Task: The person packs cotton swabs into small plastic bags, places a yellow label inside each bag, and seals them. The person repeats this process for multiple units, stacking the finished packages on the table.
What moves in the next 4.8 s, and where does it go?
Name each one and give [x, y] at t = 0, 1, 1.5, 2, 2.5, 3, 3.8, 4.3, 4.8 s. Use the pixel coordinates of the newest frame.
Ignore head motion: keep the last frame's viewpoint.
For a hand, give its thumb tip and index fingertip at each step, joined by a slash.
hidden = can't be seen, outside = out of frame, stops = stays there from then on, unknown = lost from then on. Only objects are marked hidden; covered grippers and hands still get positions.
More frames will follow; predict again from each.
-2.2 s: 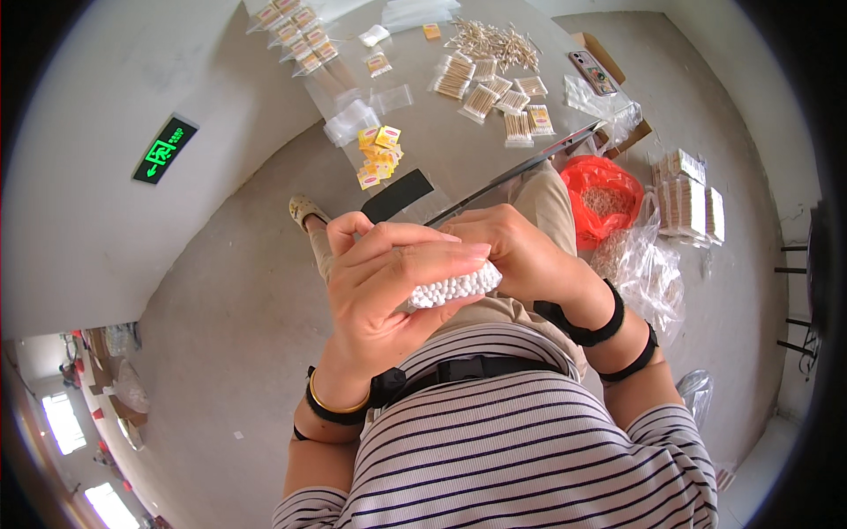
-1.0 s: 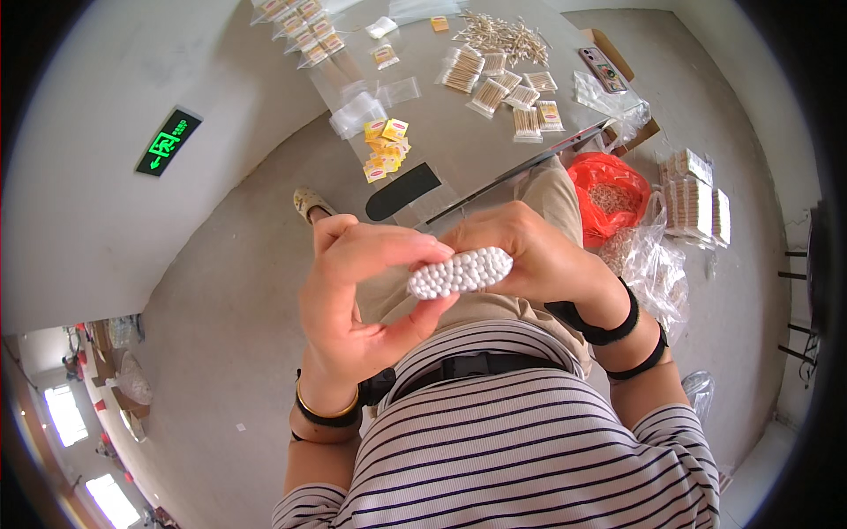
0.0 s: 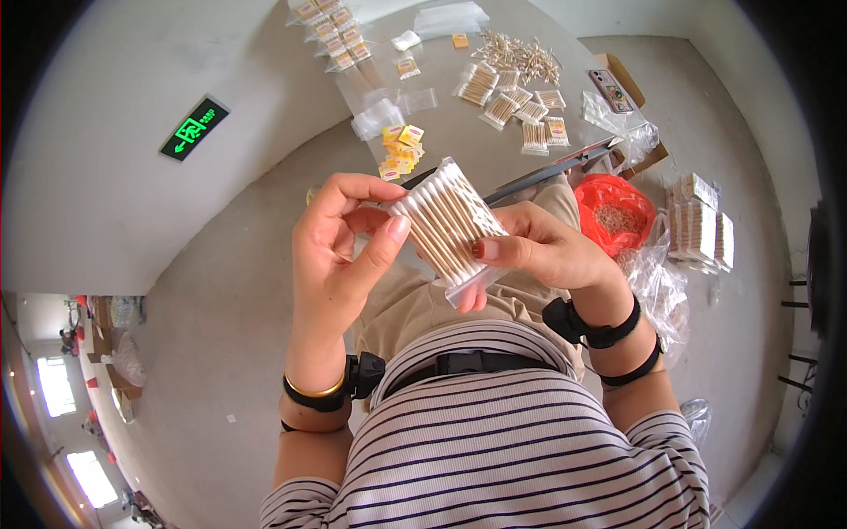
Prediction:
clear plastic bag of cotton swabs: [451, 230] [442, 249] [436, 222] [451, 170] [454, 147] [440, 145] [414, 152] [393, 141] [405, 146]
left hand: [403, 223]/[393, 193] [411, 264]/[383, 223] [405, 241]/[391, 215] [420, 174]/[400, 159] [435, 158]/[410, 134] [423, 168]/[401, 146] [420, 173]/[397, 135] [403, 161]/[352, 117] [426, 173]/[379, 112]
right hand: [478, 246]/[455, 276] [447, 250]/[434, 201] [433, 225]/[421, 188] [442, 175]/[436, 145] [451, 158]/[451, 128] [439, 157]/[435, 129] [427, 176]/[416, 132] [435, 150]/[427, 121] [433, 157]/[432, 118]

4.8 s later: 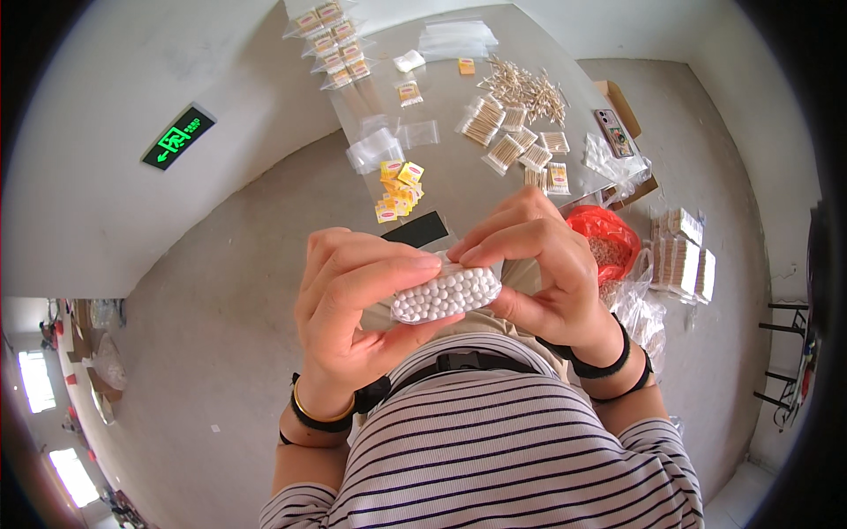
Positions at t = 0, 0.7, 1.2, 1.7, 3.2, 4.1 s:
clear plastic bag of cotton swabs: [446, 290] [462, 286] [459, 289] [462, 298] [467, 317] [462, 314]
left hand: [460, 306]/[427, 265] [471, 307]/[433, 295] [470, 309]/[417, 293] [454, 311]/[444, 282] [439, 330]/[438, 311] [453, 336]/[444, 304]
right hand: [472, 301]/[476, 258] [478, 302]/[487, 256] [478, 295]/[480, 257] [485, 300]/[485, 269] [475, 334]/[471, 291] [470, 334]/[469, 287]

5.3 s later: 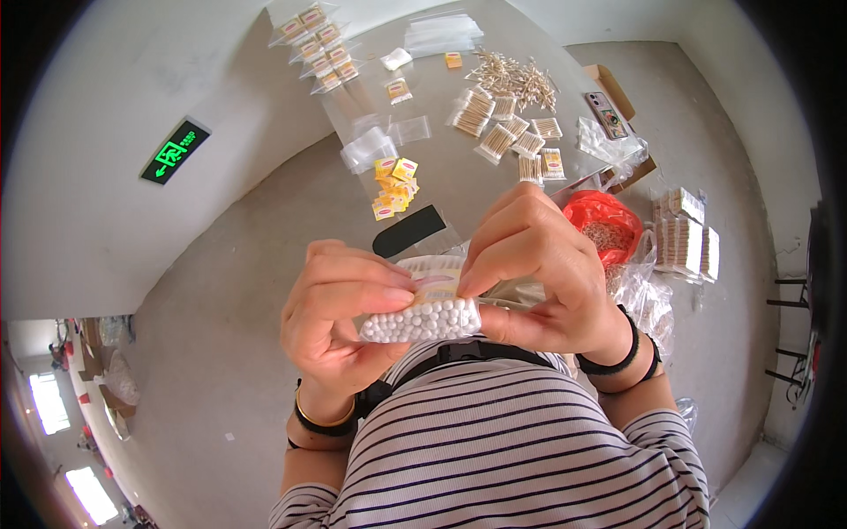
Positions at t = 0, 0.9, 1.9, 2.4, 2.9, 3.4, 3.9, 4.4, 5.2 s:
clear plastic bag of cotton swabs: [426, 304] [444, 308] [432, 319] [421, 316] [421, 315] [425, 323] stops
left hand: [431, 330]/[397, 295] [445, 328]/[417, 292] [471, 333]/[433, 290] [460, 334]/[425, 289] [460, 338]/[422, 287] [471, 327]/[446, 291] [464, 326]/[449, 291] [464, 323]/[449, 287] [463, 328]/[448, 295]
right hand: [458, 324]/[465, 285] [470, 315]/[483, 276] [467, 325]/[472, 290] [469, 331]/[485, 301] [469, 327]/[472, 308] [470, 323]/[473, 307] [473, 314]/[475, 300] [474, 317]/[473, 300] [469, 324]/[469, 300]

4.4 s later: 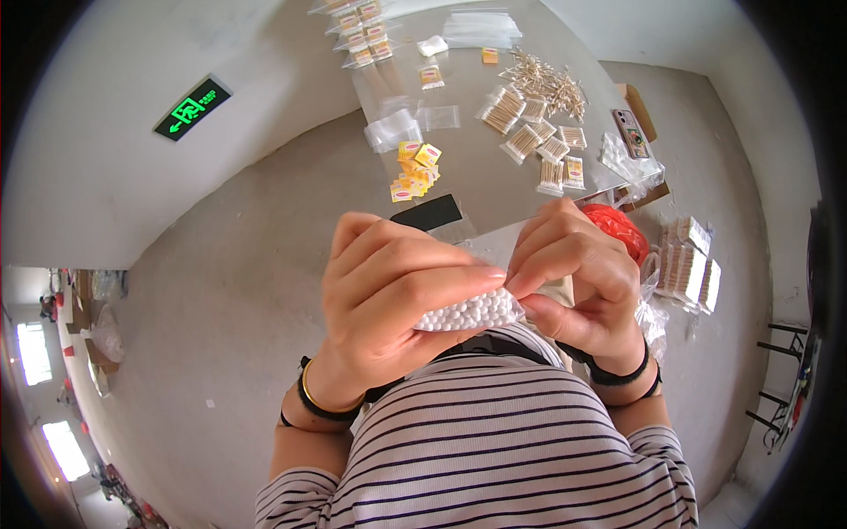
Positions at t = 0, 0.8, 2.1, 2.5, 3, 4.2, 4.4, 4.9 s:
clear plastic bag of cotton swabs: [470, 309] [466, 307] [468, 304] [467, 315] [474, 323] [505, 319] stops
left hand: [496, 312]/[495, 271] [496, 316]/[495, 279] [483, 324]/[465, 298] [485, 327]/[468, 299] [489, 335]/[479, 305] [486, 318]/[486, 294] [482, 326]/[487, 295] [480, 319]/[486, 291]
right hand: [507, 307]/[512, 289] [502, 313]/[509, 288] [499, 317]/[514, 295] [500, 333]/[514, 316] [508, 336]/[522, 315] [523, 337]/[512, 303] [526, 350]/[511, 300] [521, 331]/[514, 292]

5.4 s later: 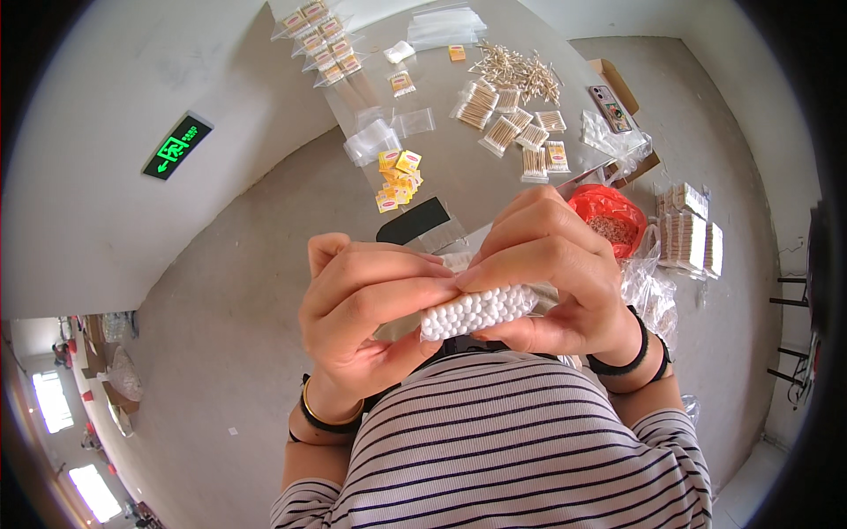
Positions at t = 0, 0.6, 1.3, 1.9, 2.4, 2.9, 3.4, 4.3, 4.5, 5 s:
clear plastic bag of cotton swabs: [476, 307] [472, 308] [471, 308] [471, 309] [465, 304] [459, 308] [459, 314] [463, 311] [457, 300] [442, 241]
left hand: [456, 320]/[447, 286] [451, 322]/[449, 286] [461, 313]/[450, 283] [460, 315]/[445, 286] [455, 319]/[441, 287] [467, 323]/[450, 292] [467, 328]/[447, 304] [481, 332]/[450, 291] [465, 315]/[426, 278] [431, 267]/[398, 227]
right hand: [473, 334]/[469, 277] [468, 332]/[471, 293] [480, 327]/[473, 284] [474, 338]/[463, 287] [479, 324]/[466, 276] [479, 329]/[470, 278] [476, 331]/[471, 288] [480, 328]/[468, 284] [475, 321]/[461, 258] [481, 240]/[475, 223]

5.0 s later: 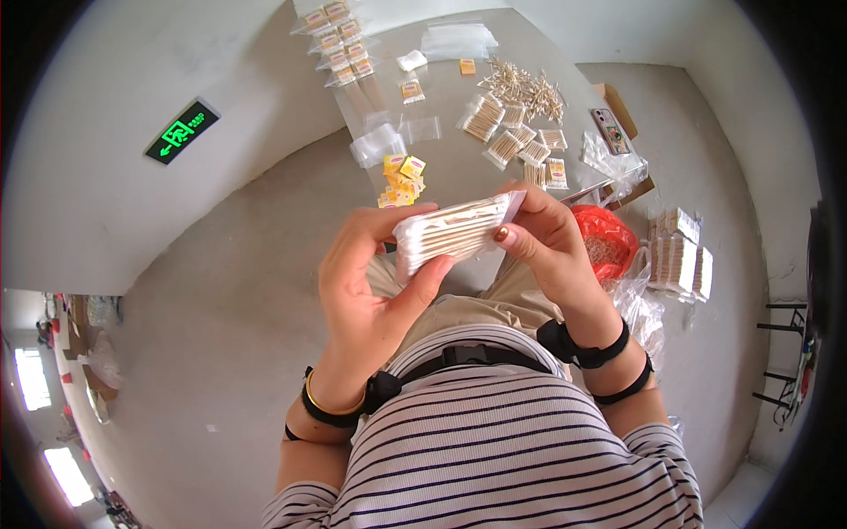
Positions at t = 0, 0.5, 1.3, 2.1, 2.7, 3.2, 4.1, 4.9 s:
clear plastic bag of cotton swabs: [457, 231] [454, 213] [516, 257] [496, 214] [482, 212] [474, 184] [455, 173] [520, 289]
left hand: [444, 256]/[416, 213] [453, 218]/[443, 192] [521, 348]/[498, 287] [417, 261]/[428, 273] [363, 301]/[372, 308] [347, 301]/[355, 302] [423, 234]/[430, 223] [535, 293]/[554, 271]
right hand: [493, 235]/[488, 218] [517, 180]/[486, 200] [527, 202]/[484, 222] [514, 189]/[512, 206] [476, 200]/[485, 203] [474, 182]/[482, 185] [479, 159]/[481, 178] [511, 264]/[502, 245]

